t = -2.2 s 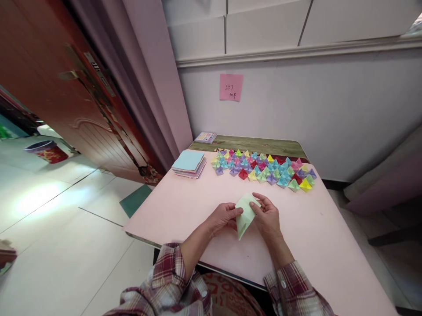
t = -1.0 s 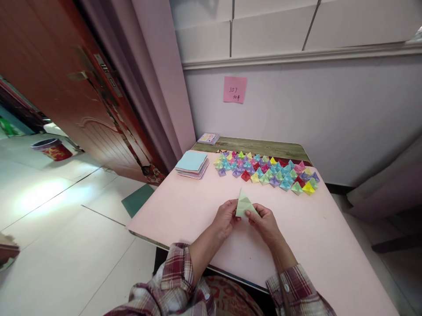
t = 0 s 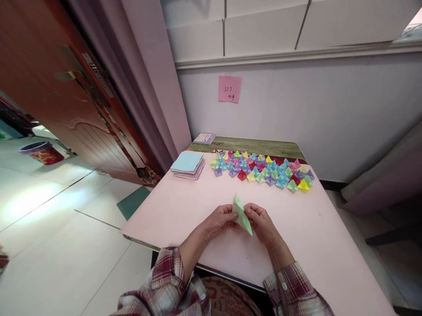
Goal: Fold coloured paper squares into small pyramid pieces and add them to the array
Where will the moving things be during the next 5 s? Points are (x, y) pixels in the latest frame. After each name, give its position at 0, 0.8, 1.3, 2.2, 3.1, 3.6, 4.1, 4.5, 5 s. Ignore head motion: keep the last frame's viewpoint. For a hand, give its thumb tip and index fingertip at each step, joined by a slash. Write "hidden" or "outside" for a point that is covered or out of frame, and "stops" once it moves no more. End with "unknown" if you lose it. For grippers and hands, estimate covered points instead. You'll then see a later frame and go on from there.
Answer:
light green origami paper: (241, 215) (241, 220) (240, 220) (243, 215) (232, 214) (241, 205) (240, 202) (239, 204) (238, 208)
left hand: (240, 215)/(243, 212) (239, 219)/(243, 216) (238, 219)/(243, 216) (238, 205)/(235, 208) (231, 203)/(231, 202) (239, 197)/(236, 197) (241, 209)/(240, 197) (241, 207)/(239, 201) (239, 203)/(239, 201)
right hand: (246, 210)/(246, 214) (244, 216)/(241, 216) (244, 216)/(241, 217) (243, 212)/(245, 210) (245, 211)/(240, 202) (247, 207)/(247, 203) (248, 202)/(248, 201) (249, 201)/(246, 205) (244, 204)/(246, 206)

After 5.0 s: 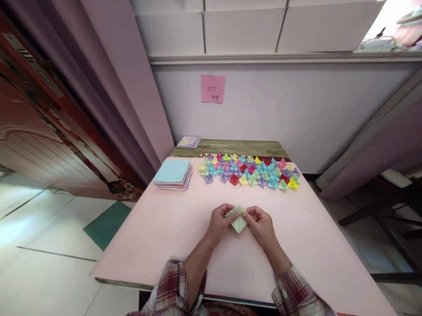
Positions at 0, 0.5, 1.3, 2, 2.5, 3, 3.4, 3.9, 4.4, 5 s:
light green origami paper: (238, 219) (240, 221) (241, 214) (241, 218) (238, 210) (235, 210) (238, 212) (243, 216) stops
left hand: (239, 214)/(237, 211) (236, 213)/(237, 216) (239, 213)/(237, 212) (237, 211)/(237, 218) (241, 216)/(240, 212) (240, 214)/(238, 213) (243, 220)/(243, 211) (240, 218)/(242, 220) (240, 217)/(241, 218) (242, 217)/(246, 213)
right hand: (244, 214)/(245, 215) (246, 213)/(244, 214) (243, 214)/(242, 213) (242, 215)/(242, 218) (246, 214)/(245, 205) (246, 216)/(242, 210) (242, 216)/(241, 216) (247, 217)/(245, 220) (249, 211)/(243, 210) (245, 215)/(243, 217)

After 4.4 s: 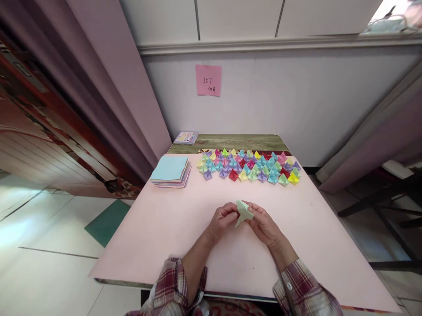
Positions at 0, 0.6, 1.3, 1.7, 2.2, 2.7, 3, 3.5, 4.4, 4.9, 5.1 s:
left hand: (240, 214)/(241, 215) (242, 214)/(245, 210) (239, 212)/(245, 216) (240, 215)/(244, 215) (238, 218)/(235, 218) (233, 212)/(233, 212) (234, 213)/(235, 216) (237, 213)/(238, 217) (236, 211)/(236, 214) (239, 212)/(234, 204) (238, 211)/(235, 210)
right hand: (249, 208)/(243, 206) (245, 211)/(243, 214) (251, 208)/(240, 202) (246, 209)/(236, 202) (245, 214)/(237, 208) (244, 211)/(242, 212) (244, 214)/(245, 220) (245, 211)/(246, 216) (246, 208)/(245, 216) (240, 210)/(243, 203) (241, 211)/(242, 205)

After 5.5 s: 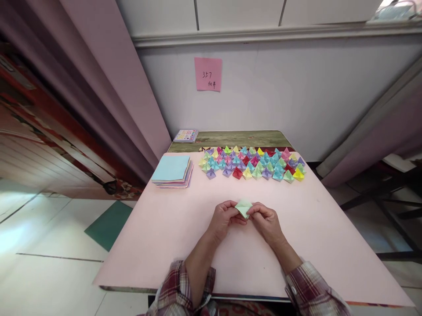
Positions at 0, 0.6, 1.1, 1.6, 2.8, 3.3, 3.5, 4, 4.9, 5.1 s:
light green origami paper: (243, 208) (244, 206) (243, 208) (243, 214) (243, 207) (245, 207) (247, 206) (247, 211) (247, 218) (246, 215)
left hand: (243, 211)/(242, 210) (246, 211)/(242, 198) (242, 209)/(242, 205) (243, 209)/(243, 215) (240, 204)/(239, 209) (242, 206)/(242, 210) (244, 209)/(244, 211) (246, 210)/(246, 209) (244, 221)/(244, 220) (243, 218)/(243, 216)
right hand: (252, 213)/(248, 215) (245, 213)/(244, 203) (246, 209)/(244, 208) (244, 211)/(244, 213) (254, 206)/(251, 207) (251, 207)/(249, 211) (248, 211)/(246, 211) (250, 213)/(246, 219) stops

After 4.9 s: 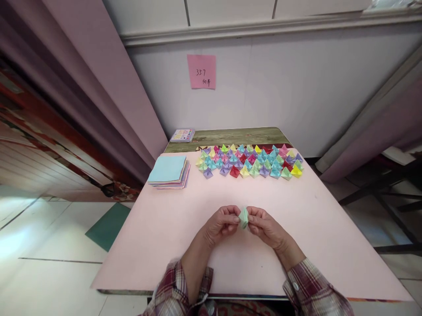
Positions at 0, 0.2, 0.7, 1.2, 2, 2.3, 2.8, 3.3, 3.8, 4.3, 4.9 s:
light green origami paper: (243, 218) (242, 214) (240, 209) (241, 210) (239, 210) (241, 209) (240, 208) (238, 213) (237, 208) stops
left hand: (240, 221)/(240, 220) (239, 218)/(239, 216) (240, 209)/(235, 204) (244, 211)/(240, 214) (240, 212)/(242, 215) (242, 213)/(241, 214) (241, 210)/(239, 212) (237, 207)/(236, 212) (225, 198)/(227, 196) (233, 206)/(235, 199) (233, 206)/(235, 205)
right hand: (248, 217)/(246, 220) (247, 213)/(245, 217) (242, 213)/(244, 208) (243, 209)/(243, 208) (244, 213)/(238, 211) (242, 213)/(239, 205) (243, 211)/(238, 206) (241, 211)/(239, 212) (250, 203)/(247, 196) (244, 206)/(244, 202) (244, 205)/(244, 206)

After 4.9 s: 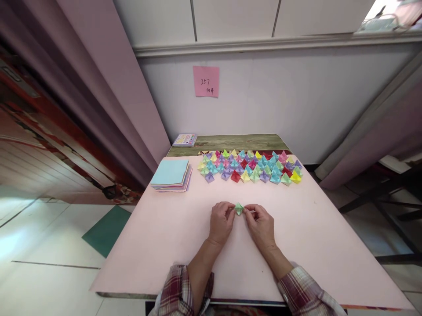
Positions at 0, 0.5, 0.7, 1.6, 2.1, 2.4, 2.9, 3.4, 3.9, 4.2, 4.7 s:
left hand: (234, 210)/(236, 208) (233, 211)/(236, 212) (236, 212)/(236, 215) (235, 211)/(237, 214) (234, 211)/(236, 216) (234, 210)/(236, 216) (230, 205)/(231, 210) (214, 177)/(214, 180) (215, 176)/(215, 179) (212, 174)/(211, 177) (208, 182)/(211, 178)
right hand: (245, 209)/(245, 210) (244, 210)/(246, 211) (246, 212)/(244, 212) (243, 209)/(244, 216) (245, 210)/(240, 212) (245, 209)/(240, 211) (253, 205)/(250, 201) (270, 211)/(267, 212) stops

